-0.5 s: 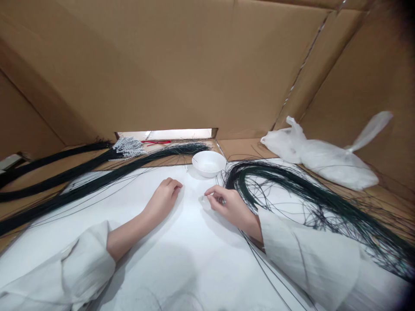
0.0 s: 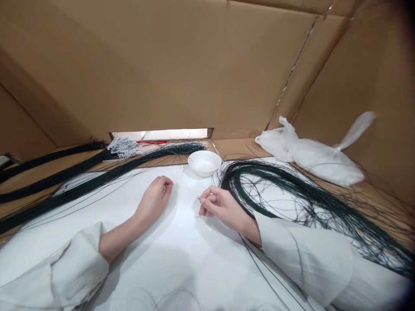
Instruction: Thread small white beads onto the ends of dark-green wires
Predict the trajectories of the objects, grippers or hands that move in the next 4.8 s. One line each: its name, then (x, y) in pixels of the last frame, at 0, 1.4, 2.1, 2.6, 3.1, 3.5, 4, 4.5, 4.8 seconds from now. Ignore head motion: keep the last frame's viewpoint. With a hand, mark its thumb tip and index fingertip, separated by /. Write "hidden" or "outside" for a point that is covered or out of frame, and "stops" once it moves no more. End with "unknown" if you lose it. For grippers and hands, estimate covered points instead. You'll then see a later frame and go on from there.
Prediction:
thin dark-green wire: (249, 251) (257, 265) (255, 265) (256, 265) (256, 265) stops
left hand: (172, 186)/(173, 187) (194, 213)/(198, 213) (195, 213)/(197, 215) stops
right hand: (201, 201)/(202, 204) (197, 218)/(199, 221) (196, 218)/(199, 221) (196, 217)/(199, 221) (197, 218)/(200, 220) (196, 216)/(200, 220) stops

